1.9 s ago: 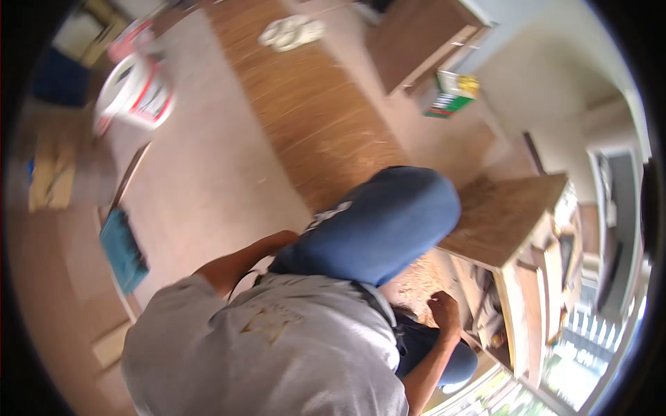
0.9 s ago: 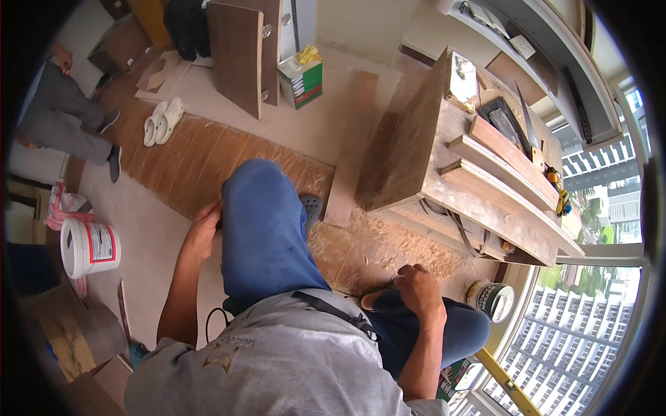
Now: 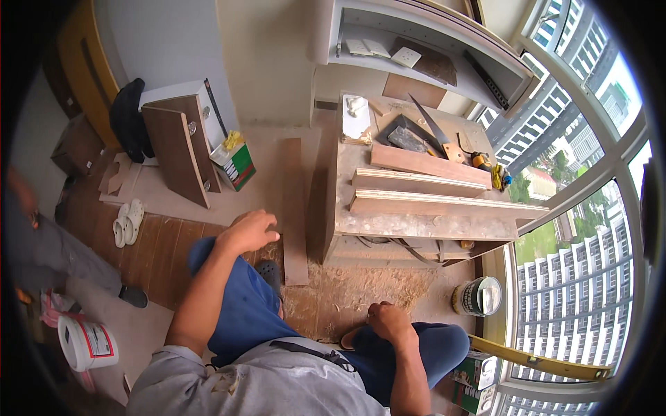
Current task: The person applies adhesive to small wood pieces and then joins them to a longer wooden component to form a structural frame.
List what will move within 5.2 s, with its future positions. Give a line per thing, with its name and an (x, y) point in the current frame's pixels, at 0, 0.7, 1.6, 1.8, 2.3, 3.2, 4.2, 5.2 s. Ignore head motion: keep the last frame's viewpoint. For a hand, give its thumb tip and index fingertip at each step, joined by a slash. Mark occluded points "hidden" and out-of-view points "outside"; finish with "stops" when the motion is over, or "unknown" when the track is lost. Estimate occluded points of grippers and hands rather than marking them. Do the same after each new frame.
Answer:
small flat wooden glue stick: (379, 108) (379, 108) hidden hidden (388, 103) (370, 107) (372, 106) (494, 181)
left hand: (277, 226)/(273, 212) (282, 232)/(279, 219) (335, 147)/(327, 136) (344, 148)/(335, 135) (342, 153)/(333, 138) (354, 153)/(350, 139) (354, 155)/(351, 139) (341, 150)/(340, 138)
right hand: (370, 317)/(373, 312) (375, 299)/(375, 296) (400, 94)/(403, 96) (393, 102)/(400, 100) (392, 103)/(399, 102) (378, 107)/(380, 105) (381, 105)/(382, 103) (503, 195)/(498, 183)

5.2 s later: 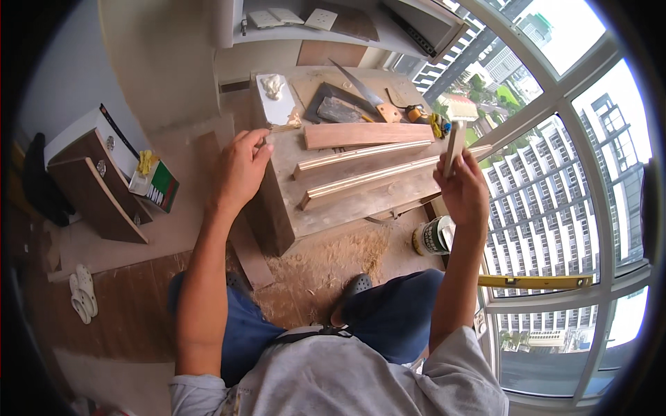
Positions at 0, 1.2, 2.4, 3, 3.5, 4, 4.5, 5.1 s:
small flat wooden glue stick: (454, 149) (475, 197) (459, 170) (442, 167) (441, 167) (441, 163) (449, 162) (438, 167)
short reddish plywood plank: (369, 134) (391, 146) (384, 153) (381, 152) (384, 151) (349, 122) (327, 130) (330, 132)
left hand: (270, 143)/(264, 129) (366, 166)/(357, 134) (346, 175)/(342, 143) (344, 175)/(340, 142) (348, 171)/(341, 137) (322, 166)/(312, 142) (311, 189)/(298, 161) (315, 197)/(300, 167)
right hand: (460, 156)/(451, 144) (477, 207)/(474, 194) (457, 171)/(454, 166) (447, 170)/(444, 169) (444, 168)/(440, 165) (442, 166)/(442, 162) (448, 168)/(451, 163) (444, 172)/(444, 172)

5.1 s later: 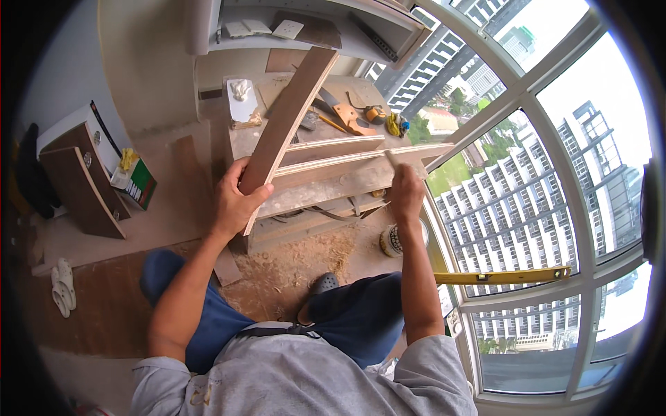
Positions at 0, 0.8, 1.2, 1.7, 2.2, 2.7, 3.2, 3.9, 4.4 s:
small flat wooden glue stick: (394, 161) (408, 152) (388, 157) (384, 161) (394, 153) (384, 157) (384, 158) (378, 153) (396, 149)
right hand: (400, 165)/(401, 166) (414, 154)/(414, 154) (396, 162)/(396, 159) (389, 170)/(389, 166) (399, 160)/(399, 159) (387, 167)/(389, 162) (387, 166)/(387, 163) (387, 167)/(384, 157) (404, 153)/(404, 151)

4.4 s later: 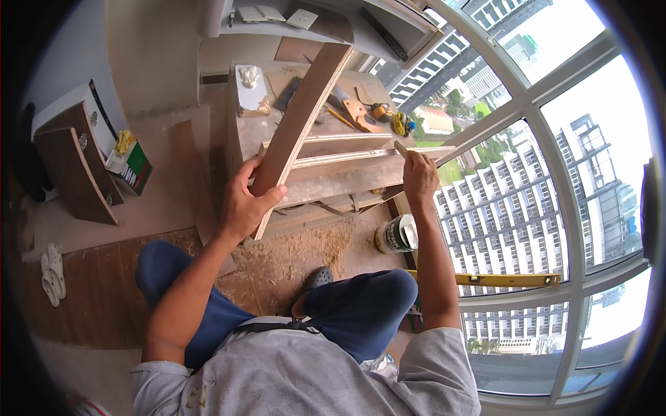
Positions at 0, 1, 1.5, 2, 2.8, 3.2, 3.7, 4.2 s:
small flat wooden glue stick: (402, 150) (407, 149) (390, 155) (401, 150) (386, 156) (365, 163) (377, 153) (412, 162)
short reddish plywood plank: (298, 122) (297, 122) (296, 123) (296, 122) (283, 124) (282, 126) (277, 119) (325, 108)
left hand: (284, 187)/(272, 158) (282, 186)/(271, 158) (281, 186)/(268, 158) (279, 186)/(268, 158) (279, 186)/(268, 159) (277, 189)/(269, 167) (268, 178)/(258, 156) (305, 123)/(299, 104)
right hand: (409, 154)/(410, 152) (413, 156)/(412, 149) (401, 160)/(402, 155) (405, 161)/(404, 155) (393, 160)/(393, 155) (371, 169)/(370, 162) (380, 165)/(381, 158) (414, 171)/(419, 167)

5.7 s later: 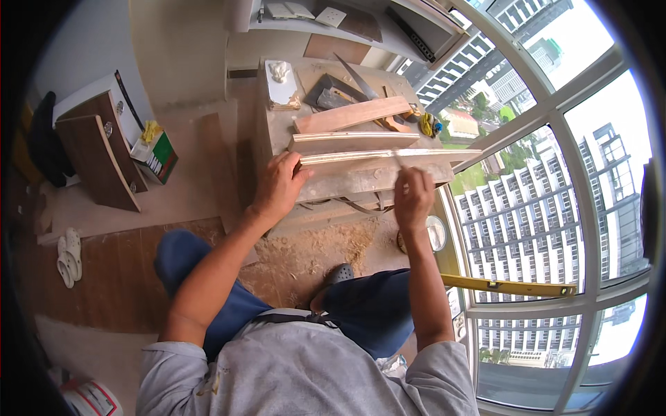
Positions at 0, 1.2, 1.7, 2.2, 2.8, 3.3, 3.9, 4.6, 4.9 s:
small flat wooden glue stick: (400, 162) (294, 71) (289, 64) (299, 58) (419, 126) (389, 158) (389, 157) (404, 154) (379, 164)
left hand: (311, 169)/(299, 164) (280, 100)/(267, 92) (288, 107)/(278, 102) (286, 105)/(278, 102) (283, 145)/(284, 128) (316, 174)/(307, 157) stops
right hand: (399, 172)/(400, 169) (305, 71)/(304, 70) (300, 63)/(298, 62) (306, 51)/(308, 49) (425, 128)/(427, 123) (400, 161)/(401, 154) (399, 171)/(396, 161) (411, 160)/(411, 156) (393, 166)/(394, 160)

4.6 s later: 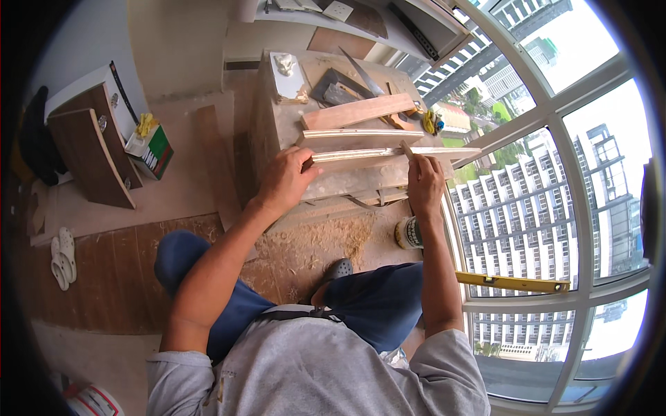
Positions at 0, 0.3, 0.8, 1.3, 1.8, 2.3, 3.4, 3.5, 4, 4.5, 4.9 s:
small flat wooden glue stick: (408, 152) (384, 162) (384, 165) (417, 155) (417, 156) (408, 149) (381, 155) (370, 163) (360, 160) (358, 155) (398, 142)
right hand: (415, 158)/(415, 154) (398, 164)/(399, 158) (397, 171)/(399, 165) (424, 158)/(424, 155) (426, 157)/(427, 153) (417, 161)/(413, 153) (386, 167)/(387, 161) (375, 175)/(377, 166) (378, 167)/(379, 159) (369, 177)/(364, 162) (401, 155)/(400, 153)

